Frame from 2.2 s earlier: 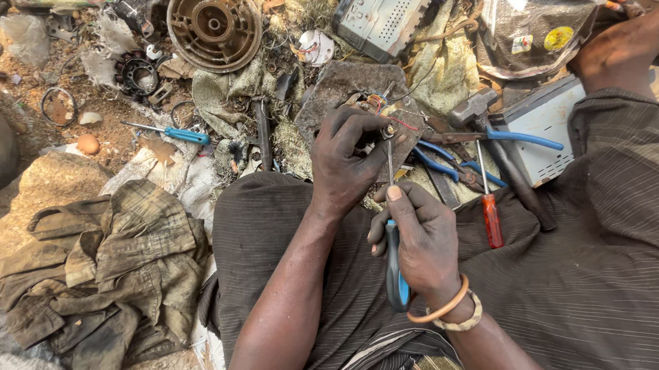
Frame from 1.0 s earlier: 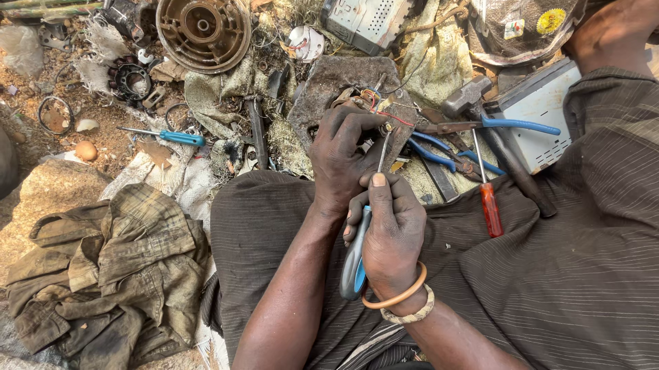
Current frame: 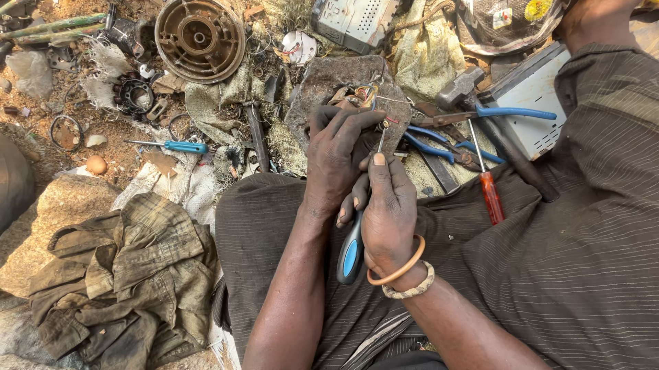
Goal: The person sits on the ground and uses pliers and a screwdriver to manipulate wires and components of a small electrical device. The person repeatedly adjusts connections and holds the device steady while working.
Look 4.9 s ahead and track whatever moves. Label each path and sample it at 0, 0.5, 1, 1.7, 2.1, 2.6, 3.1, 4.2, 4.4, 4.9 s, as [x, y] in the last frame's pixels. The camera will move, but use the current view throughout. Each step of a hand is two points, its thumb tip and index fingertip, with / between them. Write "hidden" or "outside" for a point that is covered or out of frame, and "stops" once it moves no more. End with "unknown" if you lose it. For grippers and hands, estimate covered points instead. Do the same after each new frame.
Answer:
black and blue handled screwdriver: [361, 208] [360, 210] [403, 207] [421, 118] [430, 93] [417, 96] hidden hidden hidden [430, 146]
small electric motor with colored wires: [356, 118] [362, 120] [336, 124] [348, 113] [347, 109] stops
left hand: [376, 138]/[379, 113] [378, 140]/[374, 116] [325, 107]/[315, 91] [361, 119]/[358, 96] [351, 112]/[352, 91] [350, 114]/[353, 91] [352, 114]/[353, 91] [353, 115]/[353, 90] [357, 115]/[357, 88] [373, 112]/[366, 91]
right hand: [382, 156]/[361, 167] [387, 152]/[367, 164] [429, 142]/[410, 154] [387, 102]/[388, 89] [364, 105]/[369, 92] [355, 119]/[378, 104] [353, 122]/[365, 103] [353, 118]/[372, 112] [368, 112]/[375, 106] [400, 140]/[399, 134]

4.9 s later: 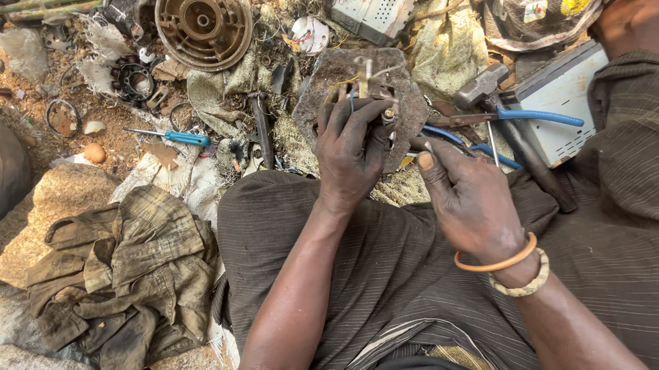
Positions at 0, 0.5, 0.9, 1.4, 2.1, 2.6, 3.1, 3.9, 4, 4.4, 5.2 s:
black and blue handled screwdriver: [453, 164] [451, 175] [446, 168] [436, 159] [421, 175] hidden hidden hidden hidden [438, 182] [436, 205]
small electric motor with colored wires: [368, 115] [382, 112] [379, 114] [367, 111] [355, 108] [361, 107] [372, 99] [368, 97] [367, 100] [377, 112] [387, 125]
left hand: [391, 122]/[386, 100] [414, 121]/[406, 94] [409, 121]/[410, 93] [407, 119]/[404, 90] [395, 112]/[390, 87] [390, 120]/[394, 94] [399, 122]/[398, 96] [395, 116]/[395, 90] [394, 115]/[395, 90] [398, 123]/[392, 95] [405, 136]/[398, 112]
right hand: [420, 157]/[419, 147] [428, 141]/[430, 133] [424, 129]/[419, 121] [416, 123]/[416, 118] [407, 114]/[409, 115] [428, 125]/[430, 116] [409, 125]/[413, 117] [403, 119]/[403, 111] [403, 116]/[405, 108] [410, 170]/[404, 157] [445, 161]/[446, 142]

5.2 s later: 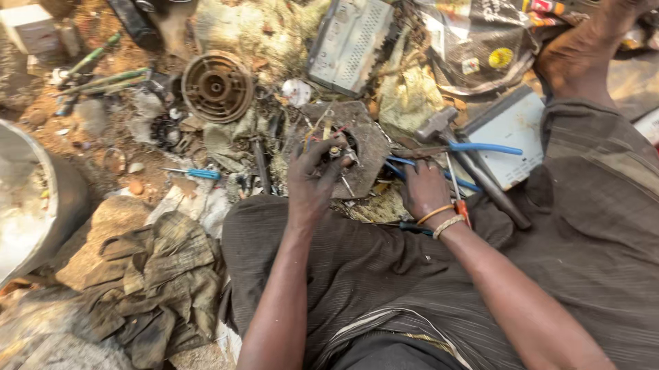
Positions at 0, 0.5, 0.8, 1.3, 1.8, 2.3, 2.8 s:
small electric motor with colored wires: [333, 151] [327, 153] [334, 155] [322, 150] [325, 177] [323, 168] [321, 167]
blue-handled combination pliers: [424, 172] [419, 194] [462, 216] [454, 225] [388, 221] [358, 198] [362, 193]
left hand: [347, 159]/[340, 141] [342, 151]/[334, 139] [340, 155]/[343, 144] [338, 153]/[338, 138] [339, 180]/[349, 162] [335, 173]/[344, 156] [333, 175]/[341, 157]
right hand: [408, 186]/[408, 170] [440, 208]/[425, 205] [508, 279]/[501, 245] [459, 253]/[456, 227] [408, 240]/[386, 241] [375, 210]/[354, 201] [381, 207]/[363, 206]

